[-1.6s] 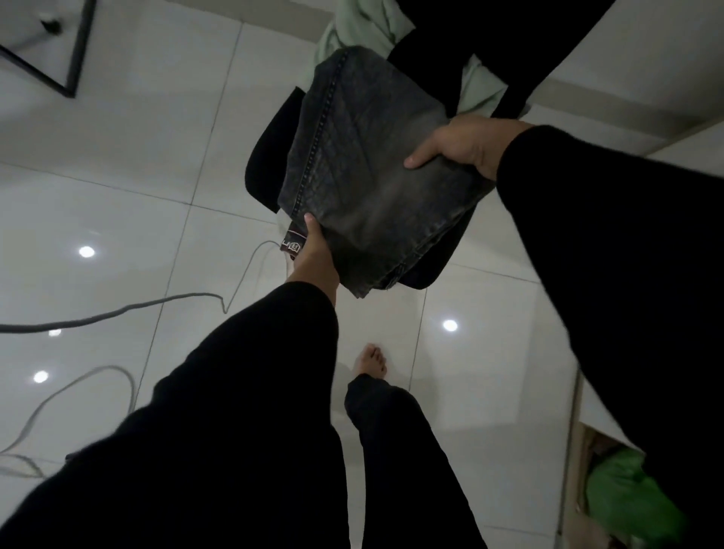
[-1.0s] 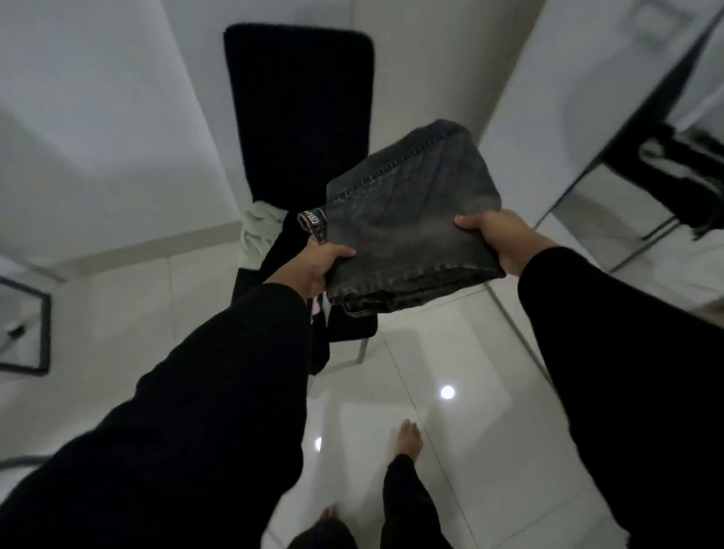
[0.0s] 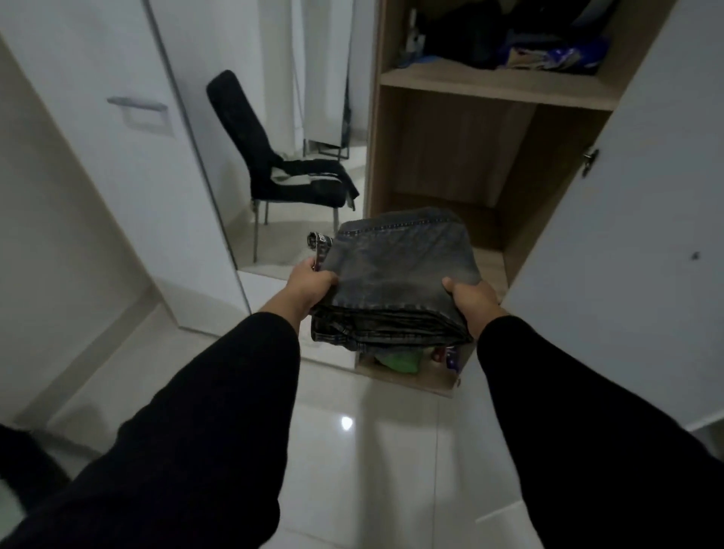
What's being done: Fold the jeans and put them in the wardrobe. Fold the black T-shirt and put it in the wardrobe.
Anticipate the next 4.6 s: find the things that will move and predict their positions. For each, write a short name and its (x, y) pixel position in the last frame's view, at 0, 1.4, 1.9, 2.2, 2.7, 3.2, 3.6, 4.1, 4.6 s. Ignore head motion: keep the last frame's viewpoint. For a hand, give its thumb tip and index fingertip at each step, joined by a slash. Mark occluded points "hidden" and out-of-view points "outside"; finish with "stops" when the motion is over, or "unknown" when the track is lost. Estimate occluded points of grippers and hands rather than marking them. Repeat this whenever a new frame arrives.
dark grey jeans: (396, 277) (443, 214) (443, 210) (443, 210) (443, 210) (443, 210) hidden hidden hidden
left hand: (335, 279)/(335, 264) (420, 214)/(415, 205) (429, 220)/(421, 205) (437, 216)/(427, 196) (353, 254)/(335, 220) (43, 537)/outside outside outside outside
right hand: (441, 277)/(451, 282) (451, 231)/(464, 221) (456, 229)/(470, 218) (457, 222)/(475, 210) (392, 253)/(419, 228) (143, 455)/(174, 397) outside outside outside

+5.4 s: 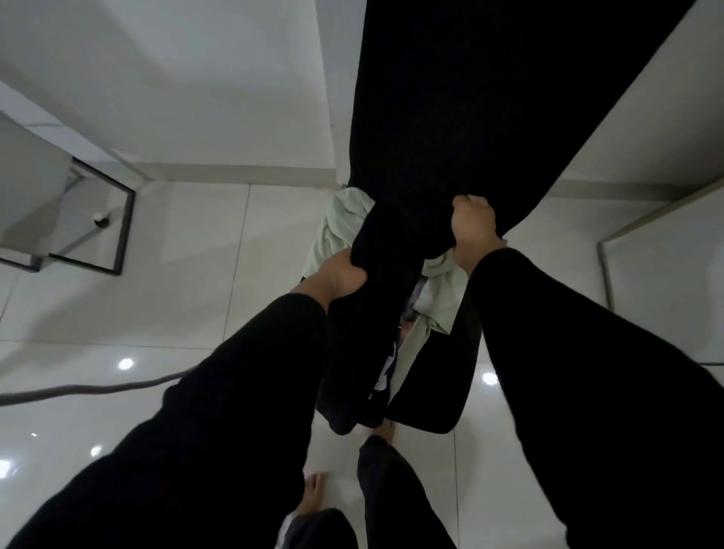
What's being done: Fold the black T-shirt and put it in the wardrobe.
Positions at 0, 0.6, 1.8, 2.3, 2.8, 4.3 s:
black T-shirt with white lettering: (379, 294) (433, 526) hidden hidden hidden hidden
left hand: (365, 275)/(363, 268) (483, 437)/(481, 369) unknown

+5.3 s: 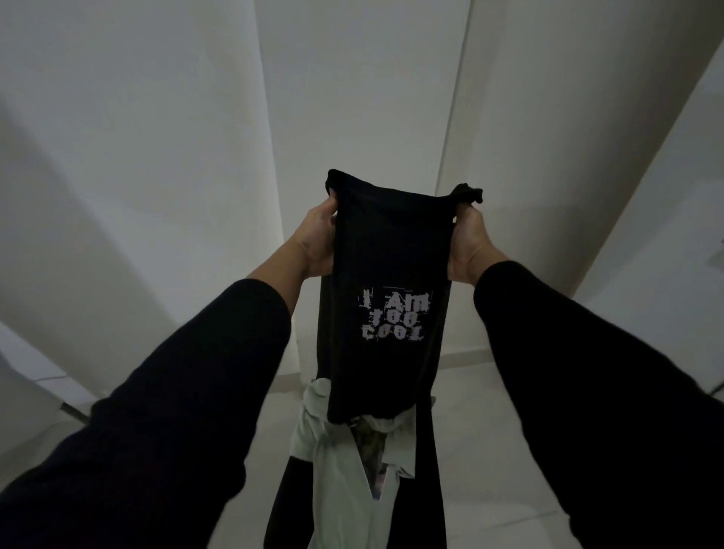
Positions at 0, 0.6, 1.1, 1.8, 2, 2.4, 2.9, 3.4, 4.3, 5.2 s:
black T-shirt with white lettering: (387, 311) (355, 542) (359, 513) (362, 500) (362, 500) (361, 500) (357, 497) (529, 532) outside outside
left hand: (344, 184)/(381, 216) (322, 481)/(352, 516) (324, 452)/(336, 471) (329, 496)/(304, 509) (329, 509)/(303, 529) outside (295, 512)/(313, 508) (436, 502)/(455, 496) outside outside
right hand: (455, 189)/(404, 216) (393, 476)/(368, 494) (387, 454)/(381, 475) (384, 473)/(405, 479) (378, 468)/(401, 475) (379, 473)/(387, 477) (386, 451)/(396, 452) (628, 501)/(613, 491) unknown

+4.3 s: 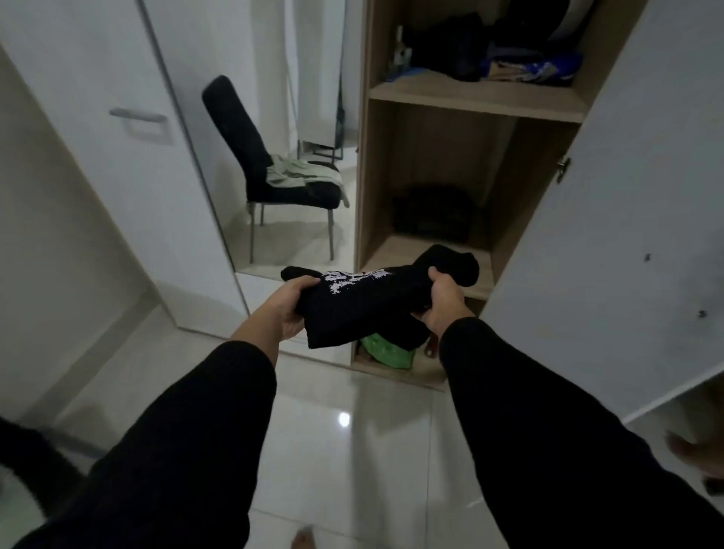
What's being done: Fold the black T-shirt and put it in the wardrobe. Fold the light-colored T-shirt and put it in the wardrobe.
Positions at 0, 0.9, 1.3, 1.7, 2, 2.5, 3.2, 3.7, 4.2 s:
black T-shirt with white lettering: (373, 299) (428, 237) (435, 239) (430, 256) (429, 253) (426, 249) (426, 249) hidden hidden
left hand: (321, 283)/(331, 285) (398, 217)/(401, 216) (401, 227)/(399, 223) (390, 251)/(384, 250) (390, 242)/(383, 239) (373, 225)/(363, 219) (191, 278)/(168, 272) outside outside
right hand: (424, 269)/(427, 278) (464, 229)/(463, 237) (460, 242)/(458, 248) (451, 271)/(447, 277) (447, 271)/(441, 282) (425, 235)/(426, 251) (284, 255)/(293, 262) (14, 402)/(49, 396) outside

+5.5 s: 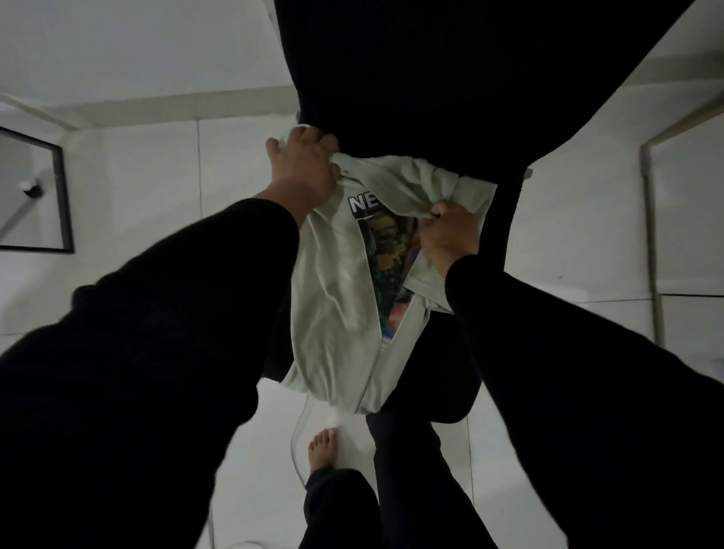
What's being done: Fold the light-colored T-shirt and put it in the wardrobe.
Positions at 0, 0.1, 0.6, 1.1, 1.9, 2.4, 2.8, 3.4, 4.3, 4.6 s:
light green Nevada T-shirt: (368, 272) (369, 269) (343, 320) hidden hidden hidden hidden hidden hidden hidden
left hand: (331, 162)/(330, 143) (323, 152)/(323, 142) outside unknown
right hand: (431, 214)/(430, 210) (445, 207)/(447, 201) (581, 47)/(589, 77) unknown

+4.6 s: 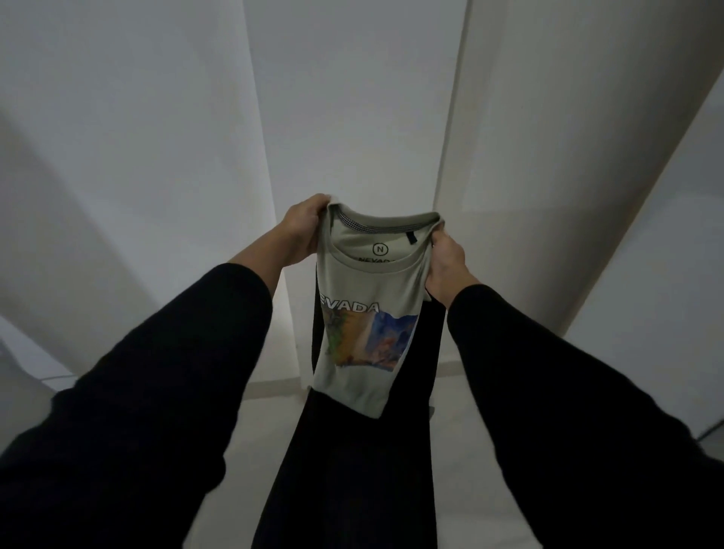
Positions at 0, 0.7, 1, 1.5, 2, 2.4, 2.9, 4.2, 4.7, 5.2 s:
light green Nevada T-shirt: (368, 319) outside outside (339, 507) (345, 509) (343, 505) (338, 507) outside hidden hidden
left hand: (331, 202)/(340, 215) outside (303, 509)/(310, 519) (313, 452)/(300, 444) (322, 459)/(310, 464) (306, 470)/(290, 478) outside outside unknown
right hand: (427, 222)/(411, 231) outside (378, 508)/(368, 517) (372, 447)/(388, 433) (365, 459)/(372, 453) (372, 454)/(398, 445) (338, 495)/(352, 497) unknown

